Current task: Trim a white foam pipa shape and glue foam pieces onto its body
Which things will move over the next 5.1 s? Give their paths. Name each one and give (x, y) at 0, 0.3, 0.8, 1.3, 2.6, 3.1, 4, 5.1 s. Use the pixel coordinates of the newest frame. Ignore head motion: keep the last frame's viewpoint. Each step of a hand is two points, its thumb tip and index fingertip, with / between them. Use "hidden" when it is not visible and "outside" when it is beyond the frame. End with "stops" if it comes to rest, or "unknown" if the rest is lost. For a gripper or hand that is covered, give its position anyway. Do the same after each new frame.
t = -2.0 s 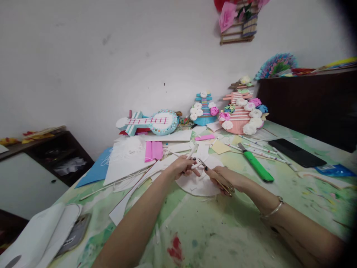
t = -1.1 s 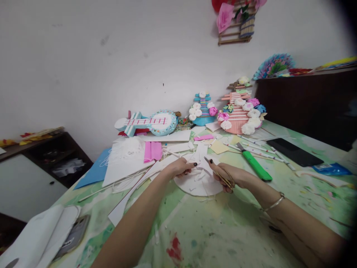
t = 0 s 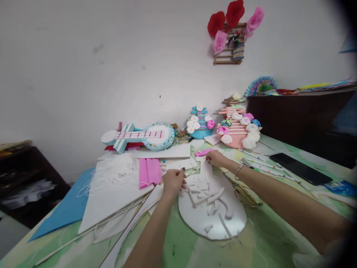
left hand: (183, 170)/(185, 178) (171, 173)/(172, 174) (178, 174)/(175, 175) (173, 174)/(174, 171) (177, 177)/(180, 176) (177, 177)/(180, 176) (181, 177)/(180, 173) (182, 178)/(181, 176)
right hand: (205, 161)/(205, 158) (210, 173)/(207, 172) (187, 159)/(188, 157) (199, 170)/(198, 169) (187, 144)/(188, 142) (165, 149)/(167, 147) (198, 151)/(199, 149) (226, 187)/(220, 190)

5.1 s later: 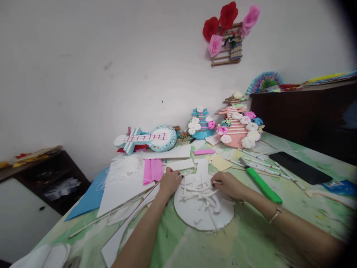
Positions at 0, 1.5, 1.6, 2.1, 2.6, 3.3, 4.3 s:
left hand: (180, 176)/(179, 174) (190, 185)/(191, 186) (190, 187)/(190, 188) (175, 177)/(181, 176) (185, 175)/(191, 172) (190, 173)/(187, 172) (196, 181)/(201, 184)
right hand: (218, 184)/(213, 186) (223, 189)/(227, 186) (223, 190)/(227, 190) (226, 190)/(218, 191) (222, 195)/(216, 195) (243, 206)/(236, 201) (236, 203)/(234, 206)

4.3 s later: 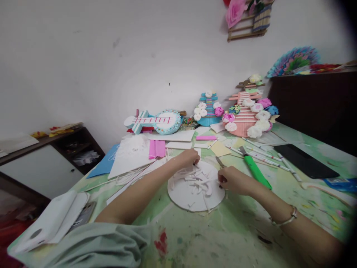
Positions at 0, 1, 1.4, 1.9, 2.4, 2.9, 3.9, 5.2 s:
left hand: (192, 162)/(197, 165) (181, 156)/(183, 155) (174, 175)/(172, 177) (177, 179)/(177, 179) (174, 176)/(177, 171) (174, 176)/(177, 172) (173, 173)/(177, 171) (183, 186)/(187, 181)
right hand: (225, 184)/(222, 186) (217, 179)/(210, 177) (215, 179)/(209, 179) (218, 176)/(210, 175) (217, 176)/(209, 174) (211, 172)/(209, 173) (210, 172)/(208, 170) (205, 150)/(205, 146)

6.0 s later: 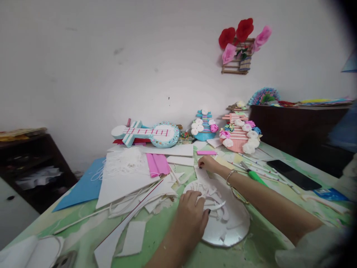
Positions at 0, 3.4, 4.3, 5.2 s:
blue hot glue gun: hidden outside (262, 192) (224, 187)
bunch of white foam strips: (209, 201) (235, 212) (190, 222) (178, 209)
left hand: (205, 210)/(207, 203) (242, 228)/(240, 205) (194, 218)/(195, 217) (180, 210)/(181, 209)
right hand: (198, 166)/(197, 163) outside/(341, 251) (258, 203)/(271, 219) (222, 199)/(227, 206)

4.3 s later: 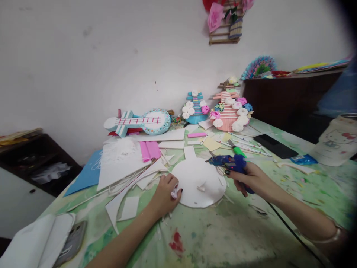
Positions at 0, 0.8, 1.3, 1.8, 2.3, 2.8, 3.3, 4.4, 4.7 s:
blue hot glue gun: (231, 164) (202, 163) (198, 163) (191, 158) (205, 155) (223, 164) (209, 181) (189, 158) (189, 161)
bunch of white foam strips: (175, 193) (164, 185) stops
left hand: (179, 190)/(179, 189) (166, 185)/(167, 184) stops
right hand: (226, 172)/(236, 184) (199, 173)/(204, 178) (194, 170)/(207, 180) (189, 164)/(202, 171) (202, 161)/(218, 167) (220, 171)/(238, 178) (207, 191)/(222, 194) (188, 165)/(198, 169) (187, 169)/(201, 172)

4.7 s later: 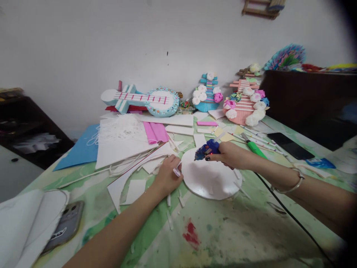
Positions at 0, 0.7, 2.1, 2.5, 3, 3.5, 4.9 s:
blue hot glue gun: (209, 149) (227, 163) (214, 148) (210, 155) (221, 150) (229, 152) (235, 160)
right hand: (205, 157)/(222, 163) (223, 173)/(237, 177) (210, 155)/(219, 161) (207, 161)/(220, 167) (218, 158)/(225, 164) (224, 157)/(239, 166) (231, 168)/(246, 176)

